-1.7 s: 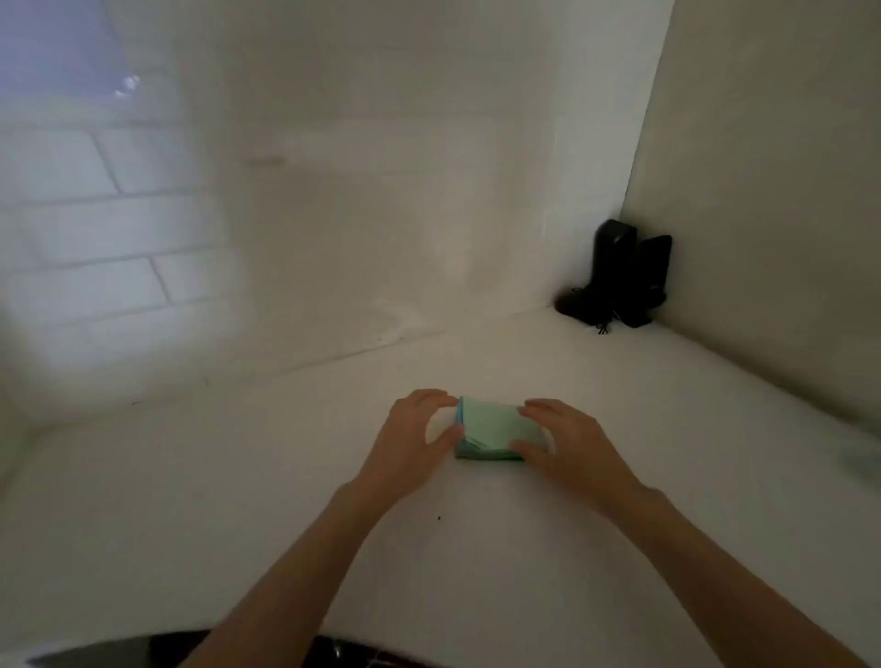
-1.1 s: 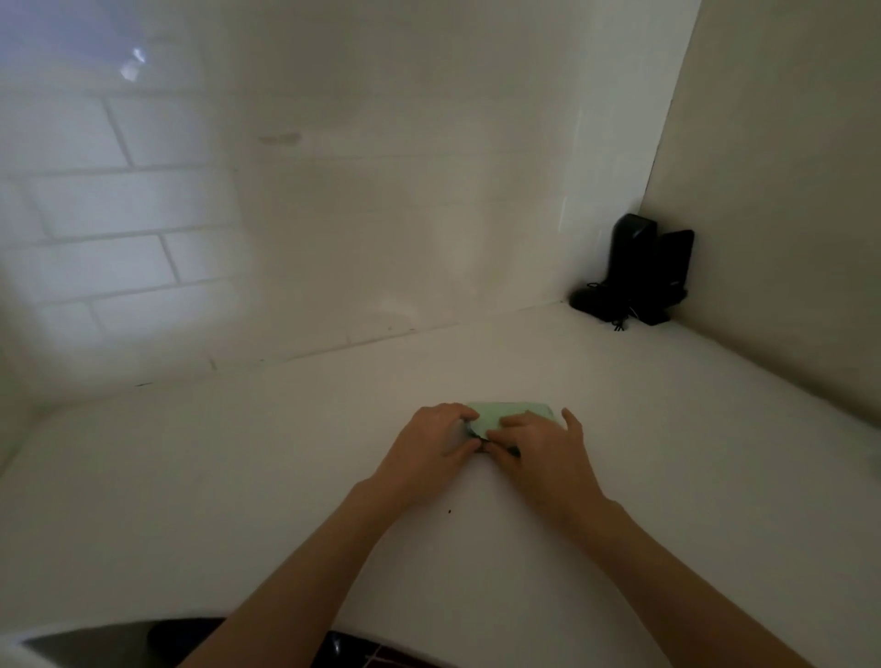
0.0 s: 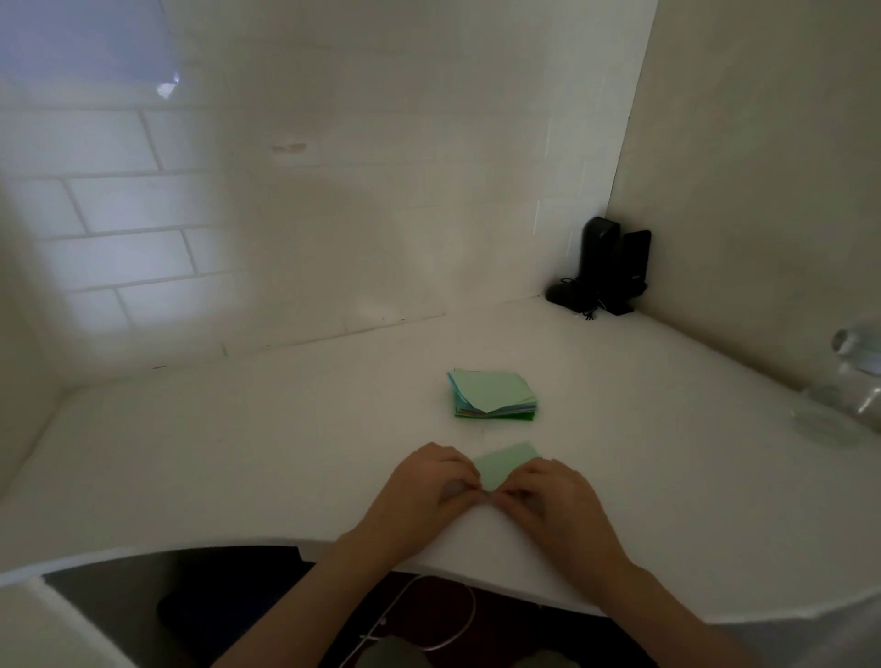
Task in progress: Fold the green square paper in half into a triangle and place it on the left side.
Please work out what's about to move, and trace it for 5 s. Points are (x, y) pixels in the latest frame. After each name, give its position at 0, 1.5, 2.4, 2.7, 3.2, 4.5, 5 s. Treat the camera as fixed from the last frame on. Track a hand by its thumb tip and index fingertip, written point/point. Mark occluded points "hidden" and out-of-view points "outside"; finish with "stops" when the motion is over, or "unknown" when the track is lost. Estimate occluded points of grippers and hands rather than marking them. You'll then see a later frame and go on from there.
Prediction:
light green square paper: (502, 466) (491, 469) (501, 466) (503, 477) (504, 486) (468, 463) (478, 464)
left hand: (485, 489)/(479, 487) (467, 489)/(480, 485) (478, 467)/(457, 456) (474, 471)/(484, 475) (489, 498)/(483, 488) (462, 458)/(445, 461) (471, 454)/(453, 433)
right hand: (493, 493)/(494, 497) (500, 487)/(503, 481) (501, 489)/(517, 462) (517, 471)/(513, 460) (518, 507)/(502, 477) (474, 461)/(499, 453) (493, 469)/(498, 458)

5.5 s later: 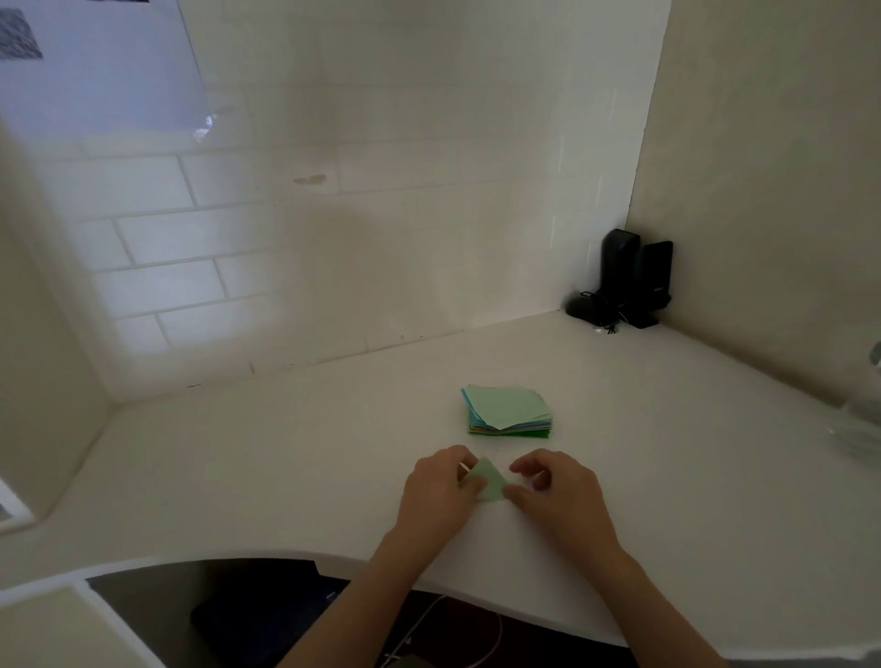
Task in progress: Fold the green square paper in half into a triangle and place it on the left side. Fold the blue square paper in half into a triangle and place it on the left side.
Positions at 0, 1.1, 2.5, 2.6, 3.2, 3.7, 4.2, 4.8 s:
light green square paper: (487, 482) (350, 390) stops
light green square paper: (508, 405) (489, 399) (468, 470) (466, 468) (458, 471) (456, 465) (456, 474) (470, 479)
left hand: (479, 474)/(475, 464) (400, 386)/(397, 369) (425, 503)/(451, 482) (422, 509)/(451, 480) (451, 496)/(448, 495) (456, 480)/(428, 481) (427, 478)/(431, 469) (455, 512)/(456, 509)
right hand: (504, 486)/(511, 469) (494, 412)/(495, 413) (455, 499)/(465, 489) (450, 499)/(457, 491) (464, 502)/(477, 499) (453, 482)/(476, 493) (473, 483)/(470, 458) (473, 500)/(459, 468)

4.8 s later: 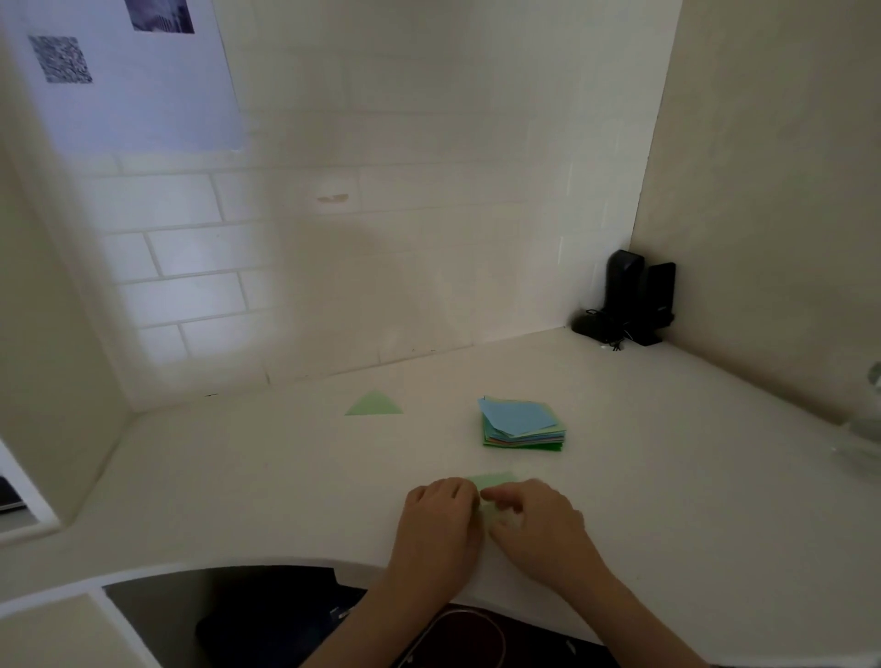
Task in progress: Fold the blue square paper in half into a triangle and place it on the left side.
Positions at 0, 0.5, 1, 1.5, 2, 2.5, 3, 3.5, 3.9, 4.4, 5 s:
light green square paper: (490, 489) (460, 486) (460, 487) (460, 491) (464, 489) (384, 401) (386, 396) (379, 404) stops
blue square paper: (518, 416) (518, 416) (518, 416) (518, 416) (518, 416) (509, 414) (517, 416) (487, 481) (496, 484) (491, 492) (478, 483)
left hand: (474, 522)/(475, 519) (442, 485)/(433, 482) (455, 483)/(433, 477) (425, 505)/(430, 487) (449, 483)/(447, 470) (370, 400)/(366, 398) (380, 394)/(374, 382) (481, 486)/(483, 464) (474, 496)/(467, 500) (468, 502)/(468, 495) (458, 511)/(476, 485)
right hand: (492, 510)/(477, 479) (478, 482)/(484, 486) (470, 484)/(490, 480) (484, 489)/(492, 480) (484, 486)/(493, 484) (487, 426)/(497, 415) (510, 421)/(509, 417) (496, 478)/(496, 483) (488, 512)/(493, 518) (492, 513)/(491, 488) (479, 490)/(483, 496)

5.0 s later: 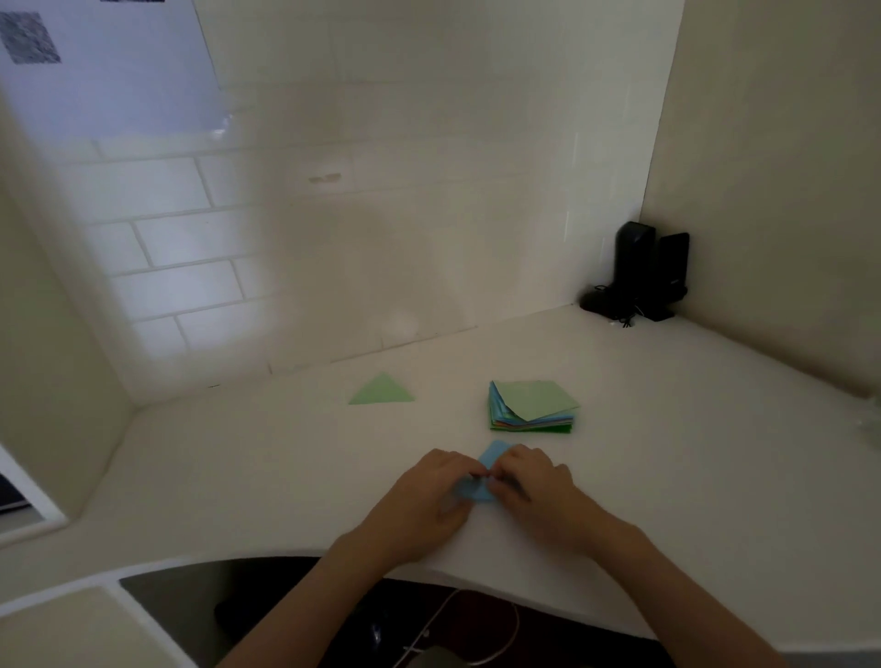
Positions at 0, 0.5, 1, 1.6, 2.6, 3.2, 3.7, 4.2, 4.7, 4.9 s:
blue square paper: (486, 470) (504, 468) (499, 469) (509, 469) (488, 476) (489, 481) (497, 484) (427, 411) (387, 384) (391, 388)
light green square paper: (535, 398) (535, 398) (535, 398) (535, 398) (535, 398) (535, 398) (535, 398) (535, 398) (535, 398) (482, 384)
left hand: (465, 500)/(483, 473) (486, 485)/(488, 475) (486, 479)/(480, 463) (490, 478)/(483, 462) (479, 469)/(463, 471) (460, 474)/(459, 465) (492, 480)/(469, 458) (415, 420)/(410, 425) (374, 389)/(372, 385) (380, 394)/(374, 387)
right hand: (486, 478)/(491, 484) (508, 496)/(510, 464) (510, 489)/(512, 493) (508, 489)/(514, 460) (498, 467)/(507, 475) (509, 482)/(515, 470) (532, 453)/(544, 432) (510, 428)/(519, 397) (473, 405)/(483, 378) (472, 398)/(472, 394)

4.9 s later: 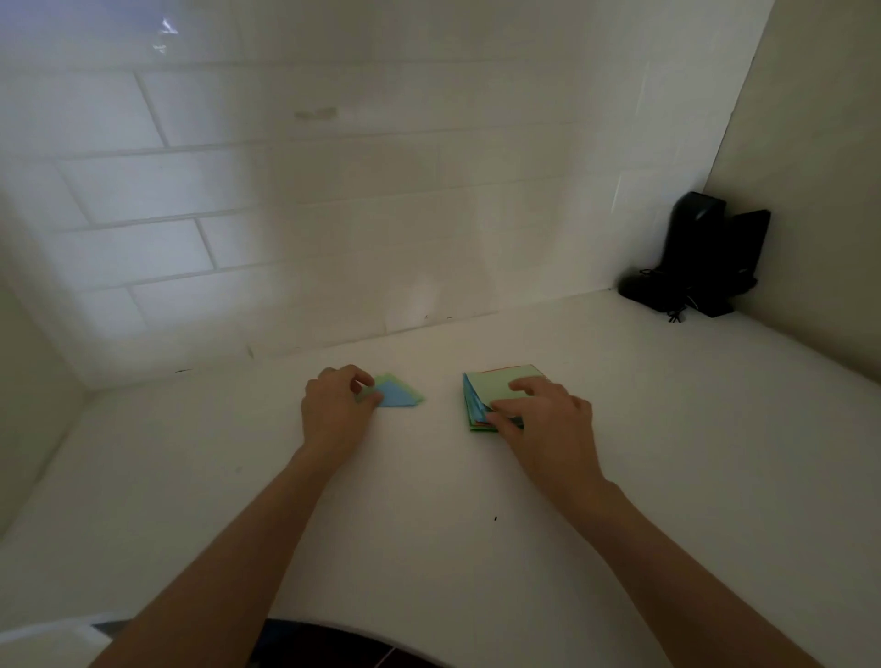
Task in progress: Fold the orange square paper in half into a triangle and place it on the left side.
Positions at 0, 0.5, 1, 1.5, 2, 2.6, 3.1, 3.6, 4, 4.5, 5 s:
blue square paper: (392, 395) (382, 420) stops
light green square paper: (504, 387) (511, 403) (522, 513) (513, 503) (512, 512) (508, 517) (514, 509) (515, 514) (530, 526) (499, 518) (498, 516)
left hand: (379, 392)/(372, 383) (436, 413)/(428, 393) (501, 532)/(488, 519) (491, 525)/(482, 523) (478, 524)/(489, 495) (476, 517)/(482, 514) (513, 516)/(488, 489) (461, 508)/(493, 515) (545, 570)/(499, 534) (473, 504)/(456, 508) (474, 500)/(446, 491)
right hand: (493, 409)/(492, 403) (509, 414)/(519, 408) (500, 534)/(508, 531) (499, 527)/(500, 513) (515, 533)/(504, 514) (509, 520)/(516, 522) (511, 519)/(528, 528) (539, 512)/(518, 468) (549, 520)/(538, 501) (514, 507)/(523, 512) (514, 512)/(534, 497)

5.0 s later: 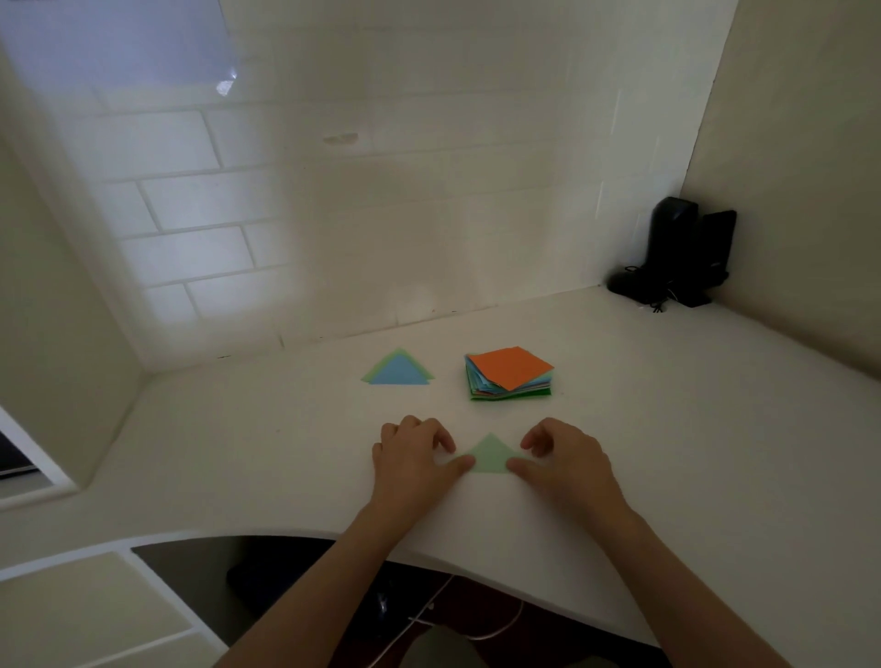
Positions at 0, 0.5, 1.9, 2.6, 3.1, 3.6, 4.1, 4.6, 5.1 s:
light green square paper: (491, 456) (499, 456) (416, 376) stops
orange square paper: (511, 366) (511, 366) (515, 365) (523, 439) (519, 441) (514, 442) (521, 447) (519, 452) (520, 456)
left hand: (473, 451)/(451, 445) (495, 447)/(461, 431) (407, 369)/(394, 359) (511, 469)/(501, 468) (501, 469)/(503, 456) (490, 481)/(510, 450) (519, 469)/(516, 466) (507, 461)/(493, 451) (483, 463)/(495, 462)
right hand: (507, 460)/(524, 448) (528, 468)/(528, 450) (516, 383)/(531, 380) (513, 470)/(518, 474) (509, 474)/(513, 450) (509, 467)/(518, 470) (529, 472)/(530, 471) (520, 473)/(545, 481) (532, 480)/(530, 429)

